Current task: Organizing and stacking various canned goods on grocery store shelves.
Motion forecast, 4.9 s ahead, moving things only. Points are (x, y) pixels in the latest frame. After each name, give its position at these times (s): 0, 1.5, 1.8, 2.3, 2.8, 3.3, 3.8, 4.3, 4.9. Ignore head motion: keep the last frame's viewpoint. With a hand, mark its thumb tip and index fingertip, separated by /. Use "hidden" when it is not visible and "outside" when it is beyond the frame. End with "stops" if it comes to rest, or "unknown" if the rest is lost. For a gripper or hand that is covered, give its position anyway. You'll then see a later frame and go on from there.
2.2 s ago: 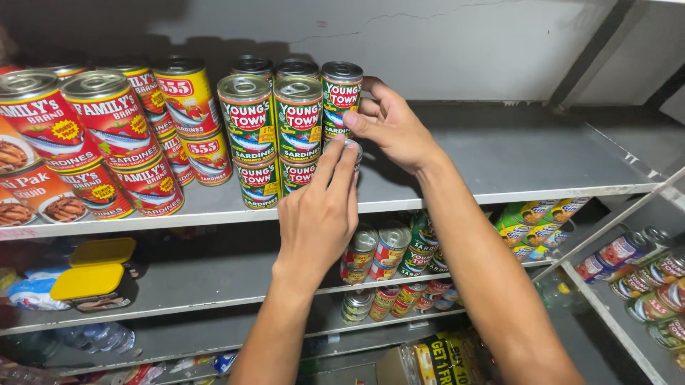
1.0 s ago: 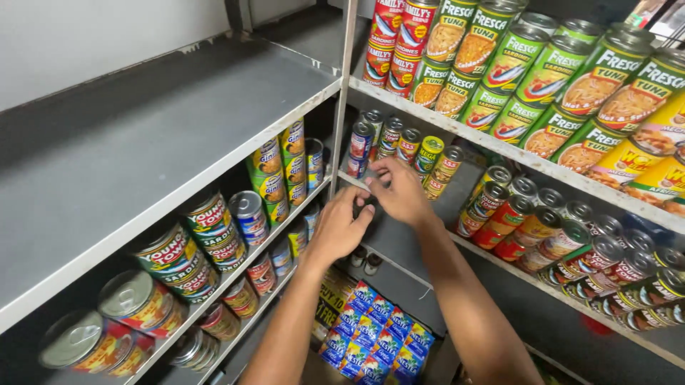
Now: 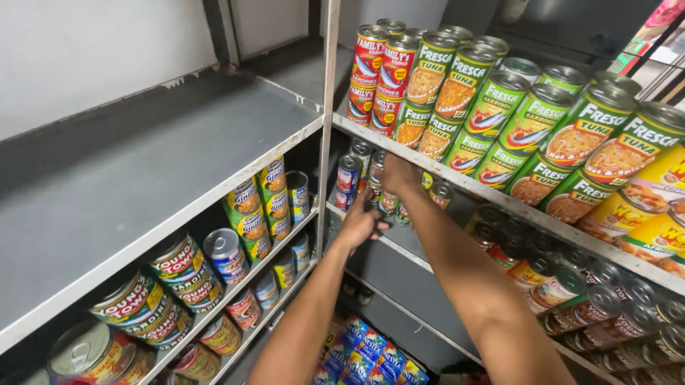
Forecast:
green Young's Town sardine can with silver lid: hidden (174, 228) outside hidden outside outside outside outside hidden
left hand: (379, 213)/(371, 187) (199, 273)/(143, 231) outside unknown
right hand: (370, 173)/(389, 147) (180, 241)/(195, 180) outside unknown

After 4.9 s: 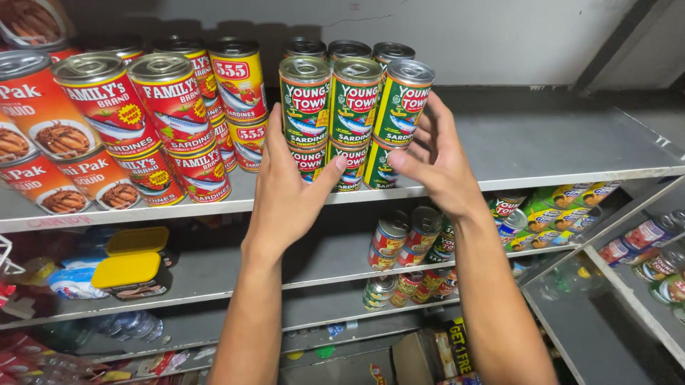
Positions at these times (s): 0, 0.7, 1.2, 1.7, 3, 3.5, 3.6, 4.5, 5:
green Young's Town sardine can with silver lid: (401, 103) (405, 106) (403, 105) (403, 107) (403, 105) (399, 106) (398, 105) (393, 109) (387, 107)
green Young's Town sardine can: (305, 103) (309, 105) (308, 105) (306, 104) (292, 110) stops
green Young's Town sardine can: (354, 103) (357, 106) (354, 104) (352, 104) (339, 110) stops
green Young's Town sardine can: (307, 166) (312, 165) (311, 167) (310, 166) (275, 177) stops
left hand: (338, 158)/(277, 101) (343, 160)/(293, 104) (332, 155)/(290, 103) (332, 154)/(290, 105) (331, 171)/(271, 130) (335, 156)/(287, 119) (342, 154)/(305, 112) (346, 141)/(325, 104) (350, 152)/(349, 110)
right hand: (391, 158)/(415, 96) (436, 87)/(374, 81) (431, 83)/(373, 76) (431, 83)/(373, 74) (444, 75)/(373, 74) (399, 146)/(404, 117) (382, 156)/(393, 125) (371, 153)/(393, 129) (428, 71)/(370, 75)

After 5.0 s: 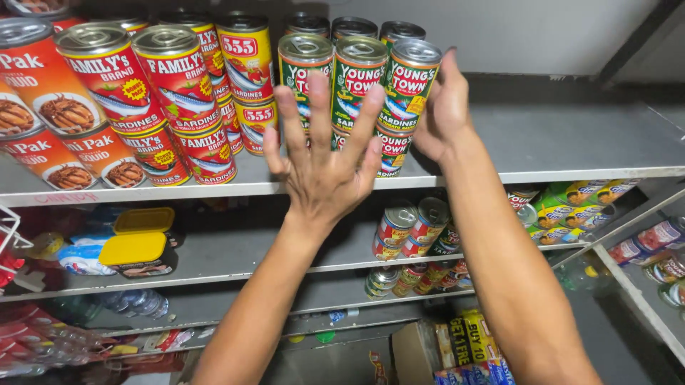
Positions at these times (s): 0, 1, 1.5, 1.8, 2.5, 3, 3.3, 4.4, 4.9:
green Young's Town sardine can: (358, 83) (344, 85) (350, 86) (346, 86) (362, 87) (365, 85) (363, 87) (346, 77) (346, 77)
green Young's Town sardine can: (289, 156) (289, 156) (289, 156) (289, 156) (306, 154) (309, 151) (307, 154) (299, 155) (299, 155)
green Young's Town sardine can: (392, 153) (384, 150) (387, 152) (389, 153) (394, 155) (394, 154) (393, 157) (391, 139) (398, 149)
green Young's Town sardine can with dark lid: (398, 47) (384, 50) (387, 52) (380, 52) (389, 53) (396, 50) (402, 52) hidden hidden
left hand: (368, 131)/(371, 86) (395, 143)/(405, 104) (393, 142)/(407, 103) (390, 144)/(403, 104) (379, 139)/(397, 100) (375, 135)/(389, 97) (371, 138)/(387, 95) (429, 205)/(419, 162) (356, 128)/(359, 99)
right hand: (455, 46)/(391, 50) (394, 51)/(356, 63) (405, 44)/(365, 55) (411, 37)/(371, 47) (455, 78)/(394, 62) (455, 81)/(397, 62) (452, 84)/(397, 64) (499, 119)/(485, 105) (377, 124)/(416, 99)

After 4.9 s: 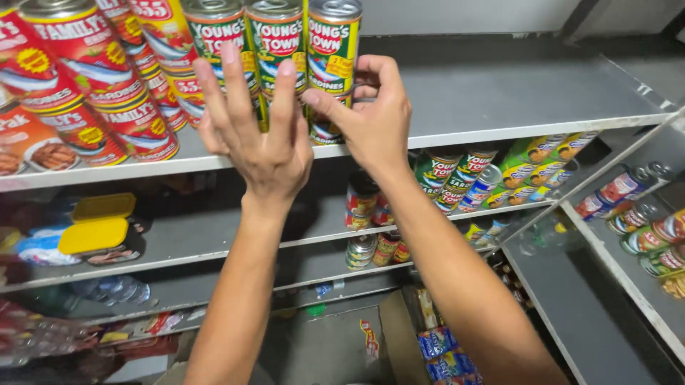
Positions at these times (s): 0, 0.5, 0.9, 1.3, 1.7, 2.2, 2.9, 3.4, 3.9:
green Young's Town sardine can: hidden hidden hidden hidden hidden hidden outside outside (678, 186)
left hand: (284, 100)/(277, 66) (286, 101)/(281, 59) (285, 98)/(278, 53) (285, 99)/(279, 55) (293, 116)/(278, 77) (611, 266)/(642, 216) (675, 295)/outside (629, 255)/(620, 255) (618, 218)/(634, 192)
right hand: (308, 94)/(351, 64) (311, 95)/(335, 63) (306, 115)/(341, 71) (310, 116)/(335, 77) (344, 107)/(377, 70) (564, 150)/(515, 146) outside/(681, 278) (664, 290)/(634, 281) (633, 208)/(671, 191)

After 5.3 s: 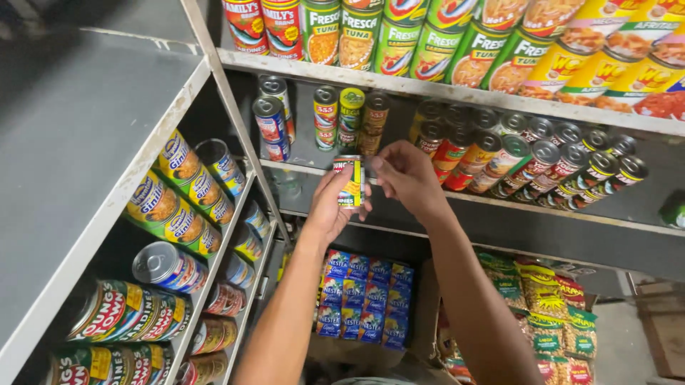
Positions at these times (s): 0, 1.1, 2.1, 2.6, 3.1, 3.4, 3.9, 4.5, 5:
green Young's Town sardine can: (349, 182) (411, 172) (282, 282) outside outside hidden hidden outside hidden
green Young's Town sardine can with gold lid: (429, 139) (431, 139) (295, 206) (97, 349) outside outside hidden hidden hidden
left hand: (347, 168)/(361, 171) (425, 173)/(408, 148) (300, 264)/(263, 233) outside outside unknown
right hand: (374, 160)/(379, 161) (430, 150)/(451, 111) (290, 247)/(266, 158) outside outside unknown

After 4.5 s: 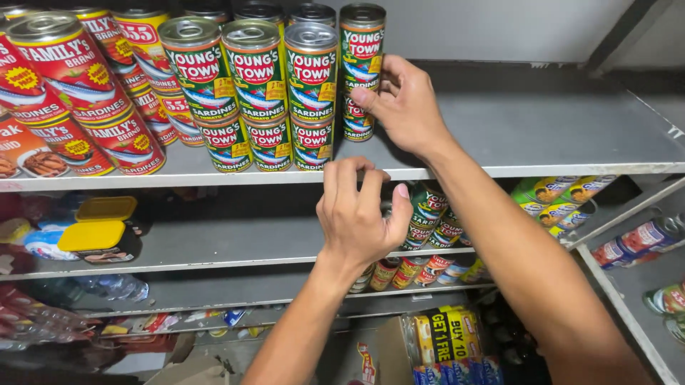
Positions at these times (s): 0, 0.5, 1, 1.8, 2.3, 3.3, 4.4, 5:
green Young's Town sardine can: (359, 115) (352, 114) (344, 144) (341, 146) (342, 146) (382, 139) hidden hidden
green Young's Town sardine can with gold lid: (362, 48) (360, 47) (358, 73) (352, 76) (354, 75) (391, 96) hidden hidden
left hand: (401, 189)/(384, 180) (364, 184)/(354, 185) (301, 173)/(287, 157) (308, 145)/(295, 110) (310, 146)/(304, 110) outside outside outside
right hand: (356, 93)/(360, 69) (352, 96)/(351, 77) (348, 130)/(346, 101) (345, 133)/(340, 103) (345, 130)/(340, 95) outside/(599, 264) outside outside

